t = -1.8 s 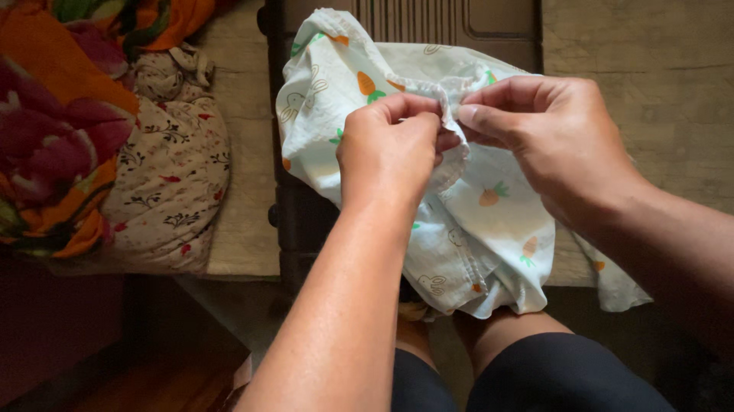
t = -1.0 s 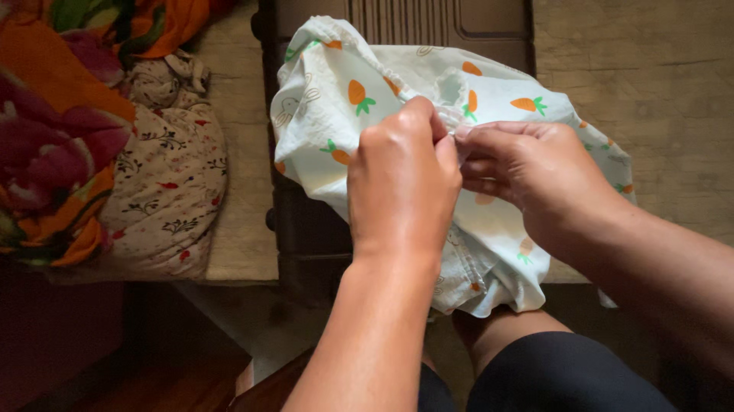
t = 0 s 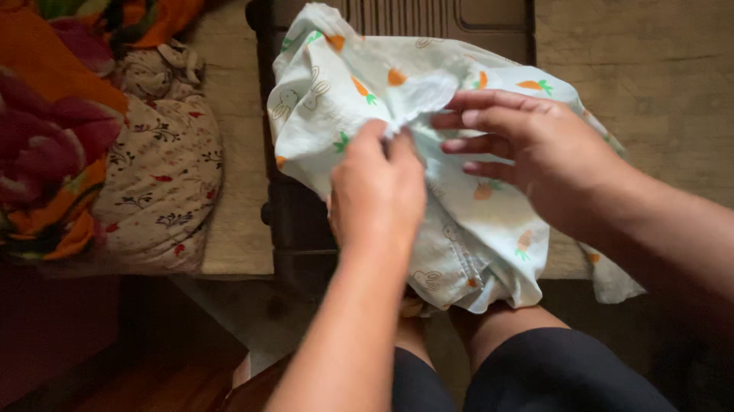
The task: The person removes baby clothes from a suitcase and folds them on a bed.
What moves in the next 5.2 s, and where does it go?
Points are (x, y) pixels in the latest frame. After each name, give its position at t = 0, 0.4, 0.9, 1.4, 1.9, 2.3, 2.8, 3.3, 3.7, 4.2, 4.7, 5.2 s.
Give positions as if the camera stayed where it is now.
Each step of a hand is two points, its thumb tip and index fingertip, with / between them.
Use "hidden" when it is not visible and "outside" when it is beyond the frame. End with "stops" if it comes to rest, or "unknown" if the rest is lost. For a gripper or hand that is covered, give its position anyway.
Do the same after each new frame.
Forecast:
pale carrot-print baby shirt: (447, 183) (442, 164) (443, 155) (456, 154) (457, 133) (462, 167) (464, 193) (449, 192) (446, 186) (450, 182) (477, 201) (470, 186)
left hand: (404, 134)/(392, 138) (397, 90)/(378, 90) (330, 172)/(331, 142) (401, 171)/(393, 167) (437, 149)/(444, 169) (453, 180)/(432, 194) (449, 130)/(429, 152) (438, 123)/(424, 117) (455, 108)/(440, 100) (422, 107)/(424, 118) (465, 135)/(449, 134) (450, 138)/(451, 126)
right hand: (479, 119)/(456, 107) (463, 184)/(497, 166) (488, 183)/(502, 159) (525, 139)/(537, 137) (455, 189)/(461, 188) (484, 157)/(484, 167) (469, 153)/(463, 149) (469, 152)/(458, 155) (498, 105)/(497, 111) (501, 116)/(503, 116) (481, 119)/(490, 116) (494, 124)/(497, 131)

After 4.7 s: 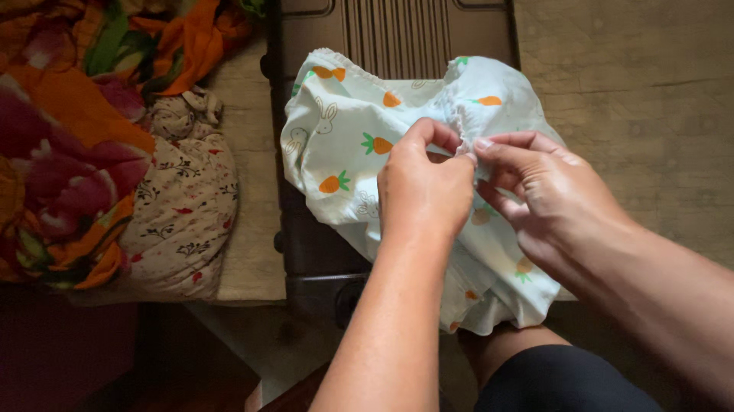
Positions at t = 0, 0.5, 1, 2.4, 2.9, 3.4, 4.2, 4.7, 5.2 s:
pale carrot-print baby shirt: (482, 217) (474, 203) (472, 206) (493, 236) (495, 237) (504, 230) (514, 232) (527, 232) (534, 240)
left hand: (469, 156)/(454, 154) (456, 158)/(455, 147) (459, 163)/(452, 158) (475, 169)/(460, 167) (481, 164)/(467, 166) (491, 160)/(471, 168) (501, 142)/(486, 140) (493, 145)/(493, 150) (525, 168)/(509, 166)
right hand: (484, 142)/(492, 138) (496, 146)/(498, 151) (486, 157)/(489, 162) (484, 162)/(474, 170) (501, 161)/(488, 162) (500, 160)/(491, 158) (517, 148)/(500, 154) (518, 143)/(514, 142) (539, 164)/(542, 162)

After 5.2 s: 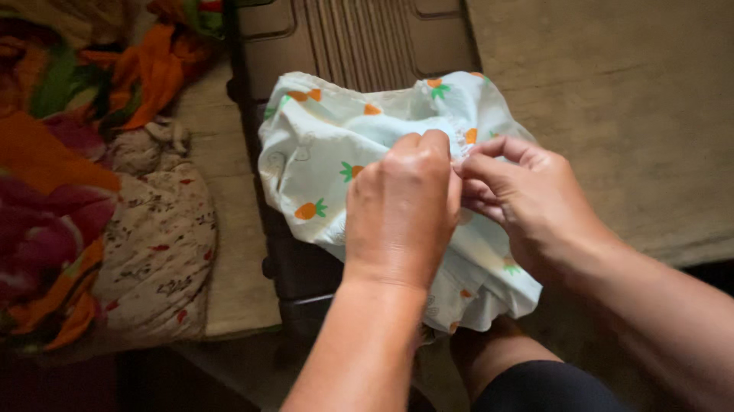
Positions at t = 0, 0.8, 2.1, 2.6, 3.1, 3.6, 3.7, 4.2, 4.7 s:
pale carrot-print baby shirt: (470, 235) (455, 178) (349, 190) (400, 187) (387, 176) (347, 185) (344, 183) (382, 189) (359, 168)
left hand: (451, 166)/(435, 165) (468, 207)/(429, 174) (290, 204)/(238, 183) (372, 260)/(364, 250) (358, 247)/(337, 238) (342, 227)/(292, 224) (345, 223)/(287, 210) (337, 207)/(340, 199) (353, 193)/(347, 201)
right hand: (468, 159)/(471, 158) (502, 192)/(496, 132) (401, 207)/(438, 171) (469, 229)/(469, 211) (466, 216)/(475, 202) (404, 214)/(418, 202) (399, 202)/(395, 189) (420, 198)/(427, 187) (383, 195)/(381, 198)

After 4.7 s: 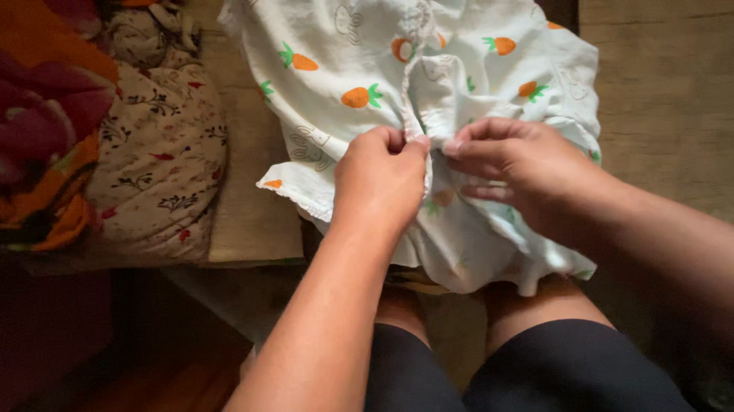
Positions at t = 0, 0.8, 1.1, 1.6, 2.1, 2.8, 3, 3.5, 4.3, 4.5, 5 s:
pale carrot-print baby shirt: (436, 114) (439, 117) (437, 117) (436, 119) (441, 111) (430, 122) (416, 121) (378, 132) (386, 125) (365, 129) (370, 131)
left hand: (425, 142)/(413, 154) (421, 154)/(427, 152) (421, 150)/(428, 144) (427, 156)/(414, 158) (430, 148)/(422, 152) (395, 231)/(367, 199) (327, 202)/(313, 200) (346, 194)/(330, 184) (363, 185)/(355, 186) (376, 176)/(361, 174) (384, 169)/(380, 164)
right hand: (459, 148)/(456, 152) (451, 142)/(442, 146) (455, 137)/(444, 142) (449, 152)/(431, 163) (447, 148)/(447, 152) (502, 186)/(544, 152) (535, 154)/(533, 148) (419, 152)/(413, 126) (432, 153)/(435, 145) (404, 151)/(405, 153) (405, 156)/(405, 159)

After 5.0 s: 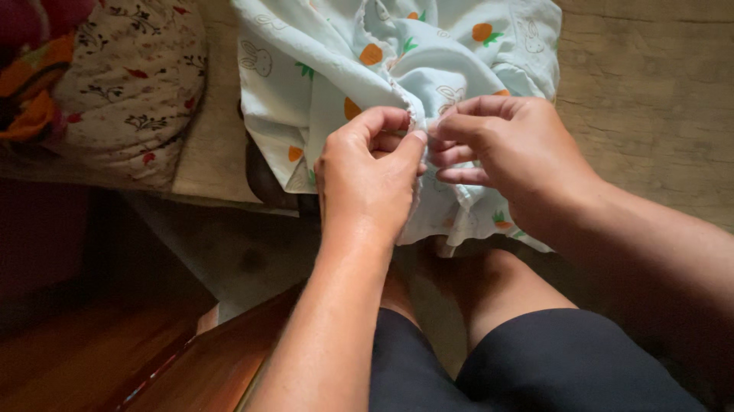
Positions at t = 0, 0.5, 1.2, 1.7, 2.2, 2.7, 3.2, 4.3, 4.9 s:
pale carrot-print baby shirt: (413, 92) (419, 93) (434, 94) (439, 102) (424, 112) (414, 116) (449, 90) (442, 88) (394, 61)
left hand: (420, 132)/(414, 129) (426, 132)/(421, 140) (431, 129)/(423, 134) (381, 169)/(370, 169) (402, 156)/(365, 178) (303, 175)/(324, 174) (361, 169)/(339, 161) (428, 52)/(418, 67) outside
right hand: (443, 124)/(439, 130) (446, 128)/(435, 135) (441, 127)/(438, 135) (497, 159)/(483, 159) (469, 178)/(493, 153) (526, 105)/(521, 110) (521, 169)/(506, 177) (513, 45)/outside (476, 73)/(475, 74)

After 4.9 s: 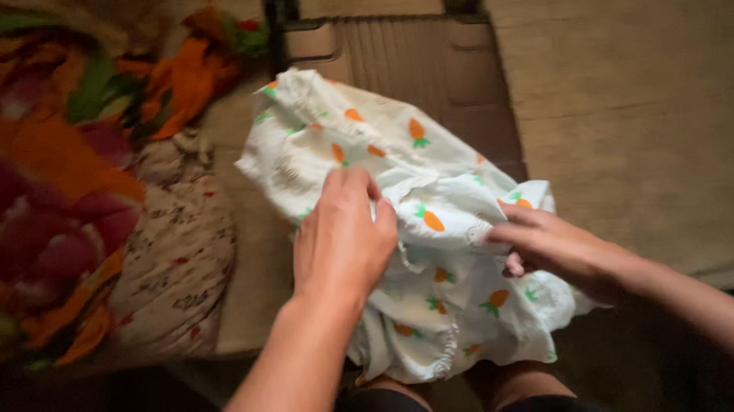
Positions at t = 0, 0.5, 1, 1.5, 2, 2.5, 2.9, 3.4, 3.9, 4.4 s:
pale carrot-print baby shirt: (419, 235) (473, 244) (601, 263) outside outside outside outside outside outside outside
left hand: (386, 202)/(372, 201) (419, 209)/(424, 180) (492, 280)/(456, 251) outside unknown
right hand: (482, 233)/(472, 218) (624, 246)/(597, 232) outside outside outside outside outside unknown

